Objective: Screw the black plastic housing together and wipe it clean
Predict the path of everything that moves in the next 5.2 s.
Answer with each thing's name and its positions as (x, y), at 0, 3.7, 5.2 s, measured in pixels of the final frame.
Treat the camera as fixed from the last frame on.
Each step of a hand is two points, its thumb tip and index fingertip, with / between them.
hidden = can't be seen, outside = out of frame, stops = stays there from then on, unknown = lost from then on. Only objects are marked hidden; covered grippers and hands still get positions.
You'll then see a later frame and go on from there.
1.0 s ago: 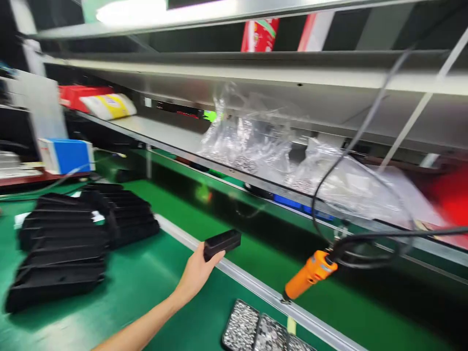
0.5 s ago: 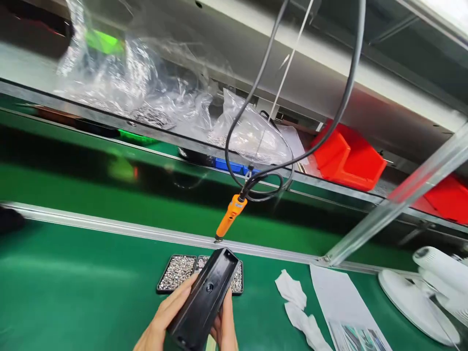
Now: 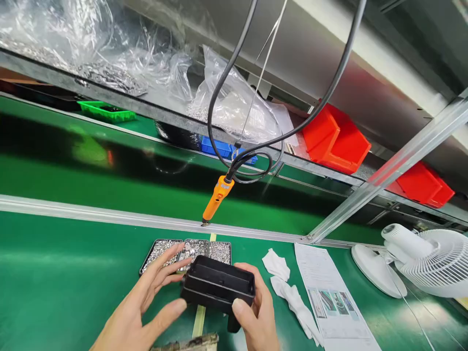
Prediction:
black plastic housing: (219, 285) outside (224, 341)
right hand: (235, 299)/(235, 268) outside/(217, 335) (254, 280)/(244, 280)

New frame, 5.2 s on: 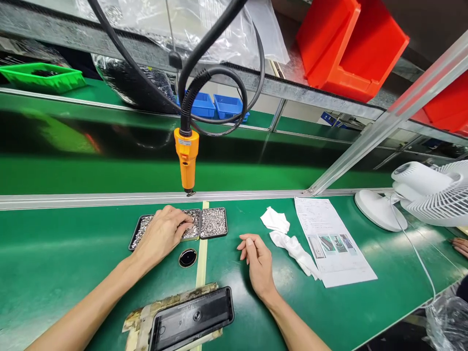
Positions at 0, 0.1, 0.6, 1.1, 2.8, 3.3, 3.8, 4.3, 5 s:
orange electric screwdriver: (186, 159) (186, 159) (186, 159) (186, 159) (186, 159) (186, 159) (186, 159) (192, 177) (167, 194)
small metal washer: hidden hidden (177, 262) (176, 297) (199, 315) hidden hidden hidden hidden
left hand: (191, 223)/(191, 225) (191, 223)/(191, 226) (174, 260)/(173, 260) (169, 296)/(173, 303) (132, 253)/(137, 242) (162, 233)/(162, 233) (150, 228)/(154, 225) (161, 242)/(164, 246) (165, 252)/(162, 236)
right hand: (249, 239)/(241, 239) (248, 239)/(240, 240) (246, 240)/(239, 241) (245, 241)/(239, 241) (244, 241)/(237, 242) (246, 240)/(239, 241) (185, 186)/(203, 162) (181, 175)/(185, 163) (152, 184)/(155, 196)

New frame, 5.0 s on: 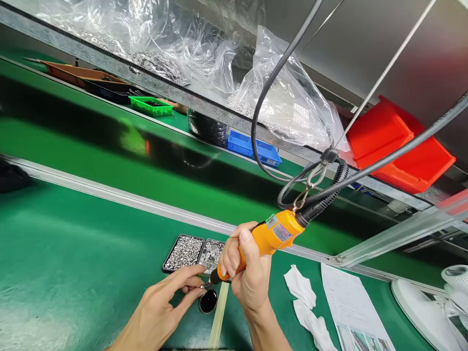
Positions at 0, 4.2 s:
orange electric screwdriver: (260, 244) (227, 263)
small silver screw: (205, 286) (209, 298)
left hand: (200, 286)/(204, 268) outside/(201, 350)
right hand: (245, 228)/(237, 236) (238, 248)/(232, 264)

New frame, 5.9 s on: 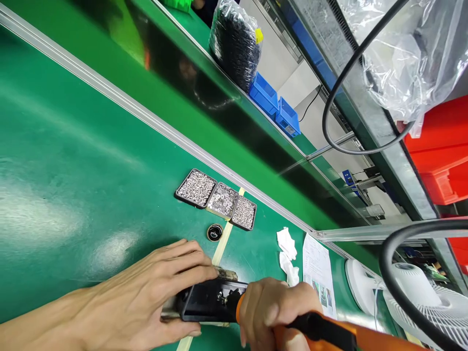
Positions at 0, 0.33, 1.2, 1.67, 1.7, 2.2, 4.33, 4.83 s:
orange electric screwdriver: hidden (288, 309) (364, 233) (379, 184) stops
long white wiping cloth: (290, 269) (290, 269) (290, 269) (291, 268) (290, 267) (309, 290) (310, 247) (324, 261)
left hand: (190, 322)/(219, 275) (199, 311)/(220, 280) (206, 311)/(220, 281) unknown
right hand: (294, 323)/(278, 322) (287, 332)/(277, 337) (302, 233)/(304, 210) (300, 278)/(300, 263) (298, 277)/(298, 263) (316, 288)/(313, 280) (328, 266)/(311, 265) (329, 263)/(330, 249)

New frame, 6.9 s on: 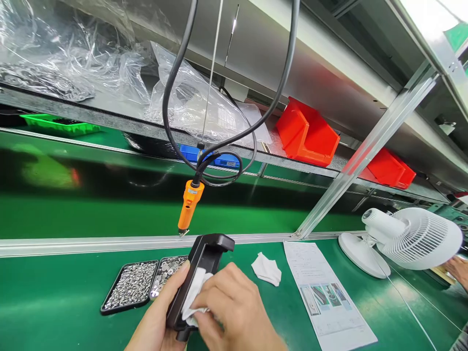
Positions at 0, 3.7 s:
long white wiping cloth: (196, 295) (250, 281)
right hand: (204, 298)/(196, 302) (257, 264)/(252, 267)

